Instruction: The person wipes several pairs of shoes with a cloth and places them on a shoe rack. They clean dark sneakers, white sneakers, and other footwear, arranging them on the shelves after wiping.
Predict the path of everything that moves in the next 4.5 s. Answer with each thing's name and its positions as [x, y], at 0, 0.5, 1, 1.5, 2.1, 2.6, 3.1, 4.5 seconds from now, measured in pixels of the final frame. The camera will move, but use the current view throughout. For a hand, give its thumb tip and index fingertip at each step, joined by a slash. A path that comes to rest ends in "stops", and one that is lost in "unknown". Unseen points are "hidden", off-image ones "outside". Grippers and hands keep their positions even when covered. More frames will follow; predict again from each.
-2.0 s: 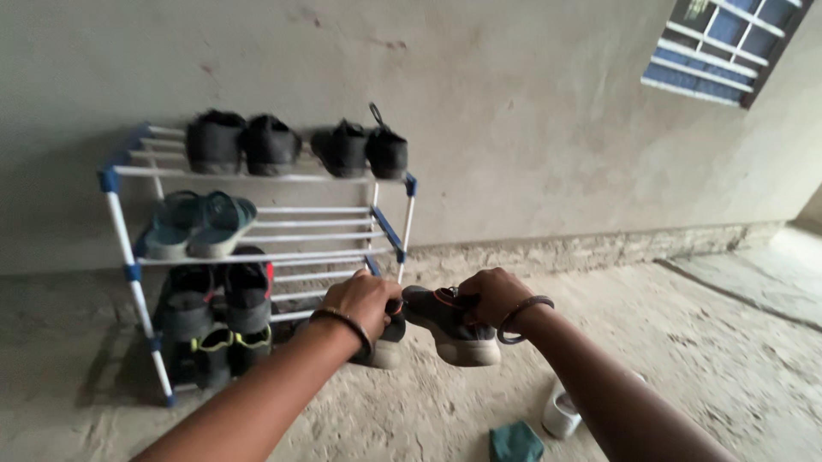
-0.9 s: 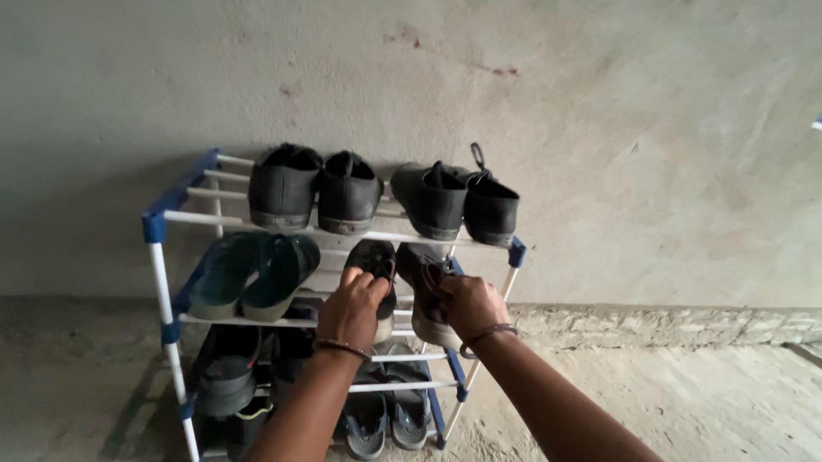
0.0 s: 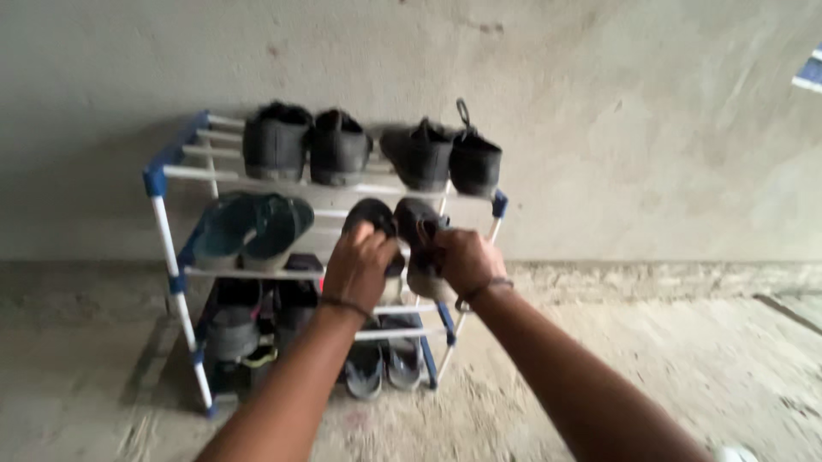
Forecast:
dark sneaker with orange trim: [372, 241] [370, 239] [366, 240] [369, 246] [367, 239] [360, 256] stops
dark sneaker with orange trim: [424, 246] [419, 247] [409, 244] [411, 250] [412, 246] [407, 260] stops
left hand: [388, 251]/[395, 249] [379, 241]/[385, 242] [372, 248]/[377, 250] [366, 289]/[366, 235] [368, 273]/[372, 229] [417, 284]/[437, 265] [514, 416]/[533, 402] [476, 446]/[483, 438]
right hand: [439, 253]/[437, 252] [433, 245]/[428, 243] [421, 249]/[416, 246] [420, 266]/[424, 240] [427, 257]/[427, 237] [464, 304]/[456, 264] [599, 447]/[597, 426] outside

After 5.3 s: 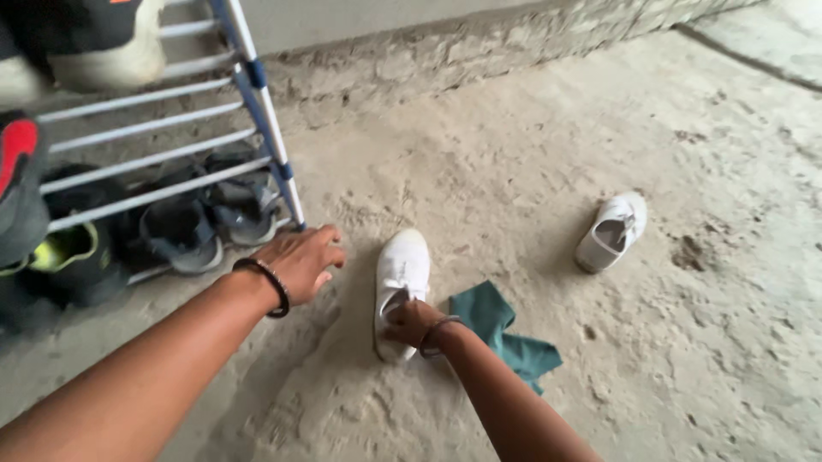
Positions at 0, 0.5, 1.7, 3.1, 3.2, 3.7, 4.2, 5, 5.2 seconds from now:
white canvas sneaker: [401, 290] [409, 293] [339, 294] [338, 315] stops
white canvas sneaker: [611, 231] [611, 231] [523, 127] [395, 307] stops
teal cloth: [503, 334] [503, 334] [503, 334] [488, 338] [495, 334] [494, 119] [404, 267] [433, 104] [328, 304]
left hand: [327, 277]/[337, 264] [368, 264]/[379, 247] [322, 335]/[326, 302] [335, 320]/[353, 306] [335, 320]/[354, 303] [326, 318]/[350, 267] [307, 309]/[326, 267] [282, 317]/[297, 287] [272, 325]/[293, 292]
right hand: [392, 333]/[396, 332] [555, 264]/[561, 245] [514, 176]/[512, 173] [468, 379]/[487, 309] [475, 379]/[491, 311] [513, 148]/[531, 99] [422, 254]/[426, 232] [437, 164]/[452, 123] [368, 284]/[359, 261]

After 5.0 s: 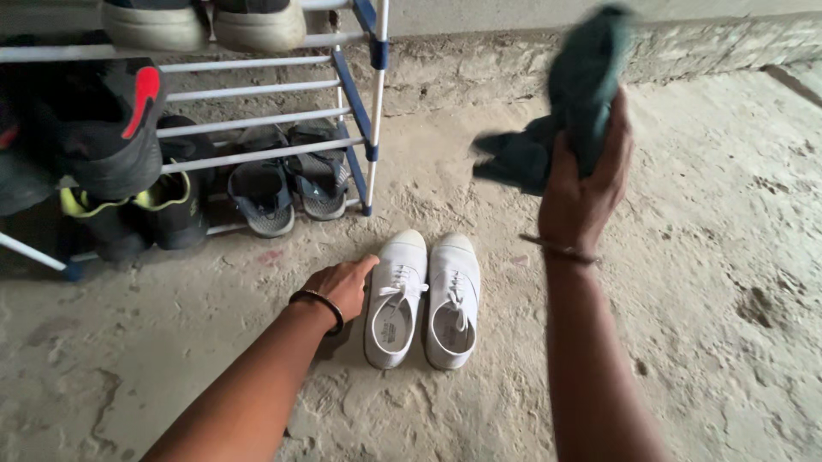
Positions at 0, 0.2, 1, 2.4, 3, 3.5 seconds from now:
white canvas sneaker: [396, 298] [396, 298] [396, 298] [407, 294] [407, 318] [404, 318]
teal cloth: [568, 109] [402, 283] [452, 268] [484, 264] [476, 253] [470, 252]
left hand: [357, 287]/[373, 263] [349, 293]/[369, 267] [363, 285]/[380, 272] [411, 306]/[413, 305] [423, 324]/[444, 306] [435, 319]/[431, 311]
right hand: [544, 167]/[569, 131] [433, 273]/[427, 250] [458, 300]/[451, 282] [488, 280]/[485, 254] [484, 274]/[484, 247] [480, 275]/[478, 247]

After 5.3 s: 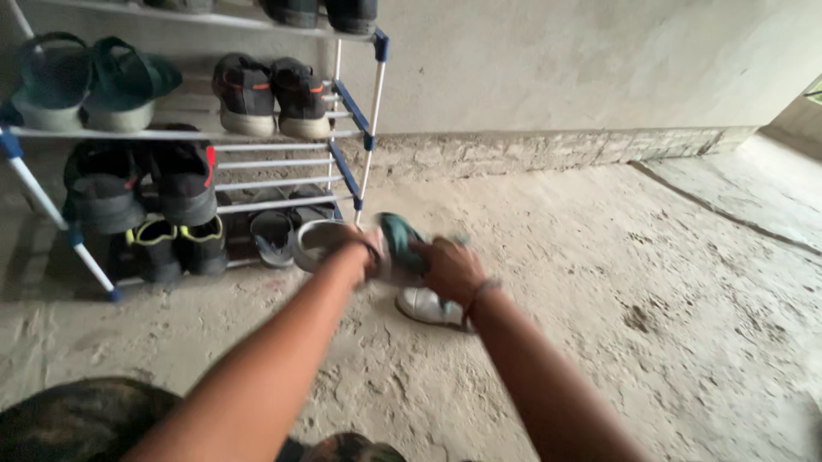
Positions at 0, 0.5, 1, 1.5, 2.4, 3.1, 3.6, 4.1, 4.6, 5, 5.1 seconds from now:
white canvas sneaker: [344, 250] [379, 259] [358, 270] [336, 317] stops
white canvas sneaker: [434, 308] [434, 308] [434, 308] [434, 308] [419, 265] [432, 218] [411, 229] [389, 233] [379, 249] [381, 261] [387, 260]
teal cloth: [406, 244] [401, 182] [473, 288] [453, 317] [430, 287] [463, 258] [435, 266] [404, 257] [514, 85] [464, 219] [502, 118]
left hand: [376, 226]/[367, 233] [374, 236]/[377, 240] [355, 257]/[354, 259] [352, 285]/[349, 286] [414, 261]/[429, 249] [438, 229]/[422, 209] [418, 231]/[418, 211] [386, 242]/[384, 232] [383, 227]/[379, 229] [387, 244]/[376, 237] [386, 244]/[380, 243]
right hand: [433, 247]/[438, 237] [420, 217]/[420, 203] [481, 274]/[476, 263] [460, 306]/[463, 303] [441, 283]/[429, 270] [465, 247]/[449, 233] [448, 249]/[419, 233] [417, 242]/[398, 230] [467, 165]/[464, 127] [481, 194]/[473, 157] [507, 154]/[522, 110]

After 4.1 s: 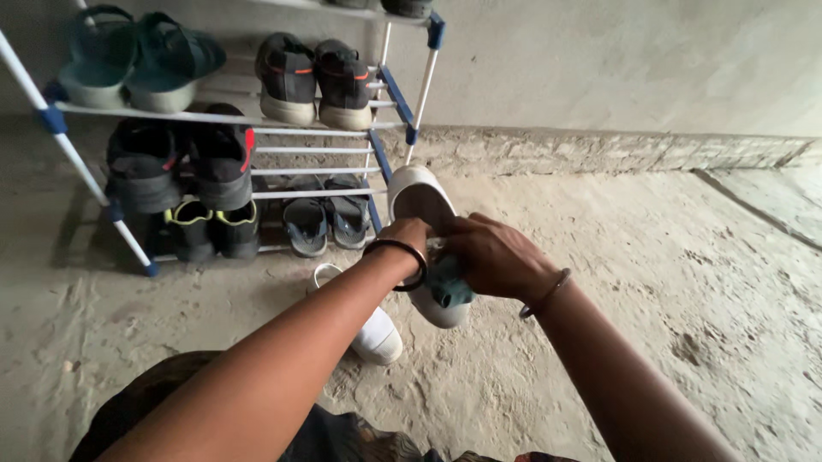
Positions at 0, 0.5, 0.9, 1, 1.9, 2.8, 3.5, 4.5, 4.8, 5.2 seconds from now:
white canvas sneaker: [429, 245] [415, 257] [415, 270] [422, 270] [409, 251] [417, 256] [415, 265] [404, 263] [392, 268] [398, 289]
teal cloth: [448, 280] [601, 101] [515, 240] [575, 136] [475, 302] [441, 239] [458, 287] [455, 192] [493, 298] [512, 311]
left hand: [426, 256]/[424, 244] [423, 238]/[418, 239] [425, 254]/[413, 246] [424, 255]/[417, 253] [416, 240]/[409, 240] [407, 229]/[411, 236] [413, 253]/[416, 244] [402, 236]/[398, 235] [397, 251]/[395, 248] [399, 268]/[392, 271]
right hand: [464, 265]/[444, 250] [529, 186]/[531, 145] [536, 215]/[531, 173] [575, 176]/[600, 128] [482, 287]/[468, 258] [459, 273]/[442, 231] [468, 265]/[461, 247] [461, 237]/[454, 216] [500, 272]/[488, 240] [518, 294]/[516, 275]

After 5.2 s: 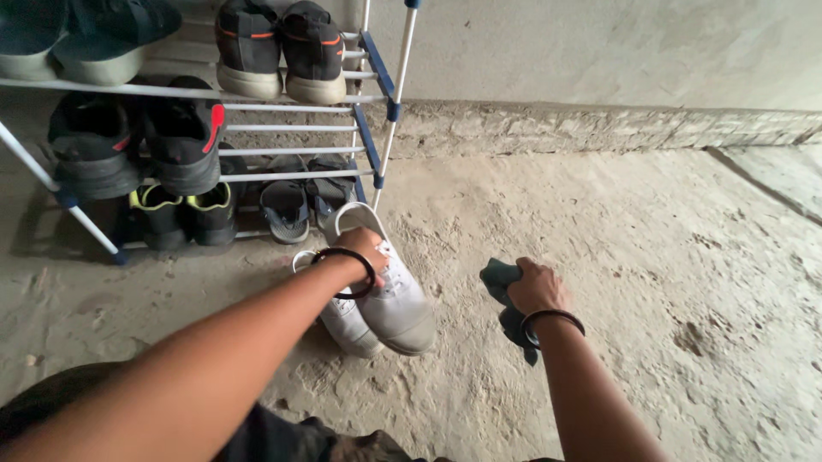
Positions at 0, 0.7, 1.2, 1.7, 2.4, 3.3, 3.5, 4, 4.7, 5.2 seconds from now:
white canvas sneaker: [342, 312] [306, 336] [320, 332] [409, 338] [417, 328] [437, 314] [445, 278] [470, 276] [492, 259] [488, 285]
white canvas sneaker: [383, 278] [347, 309] [355, 301] [379, 298] [383, 299] [392, 319] [404, 286] [415, 281] [436, 243] [427, 266]
teal cloth: [509, 302] [474, 277] [498, 301] [495, 359] [501, 349] stops
left hand: [383, 255]/[376, 259] [312, 306]/[319, 282] [339, 294]/[332, 293] [392, 311]/[391, 317] [356, 308]/[355, 302] [351, 318]/[345, 310] [340, 296]/[338, 294] [331, 276]/[330, 277] [329, 272]/[330, 273] [322, 276]/[321, 276]
right hand: [515, 284]/[514, 262] [482, 264]/[480, 253] [506, 295]/[509, 280] [481, 315]/[488, 294] [406, 324]/[394, 335] [427, 310]/[417, 315] [441, 291]/[431, 293] [452, 280]/[441, 275] [447, 241]/[431, 233] [457, 282]/[442, 275]

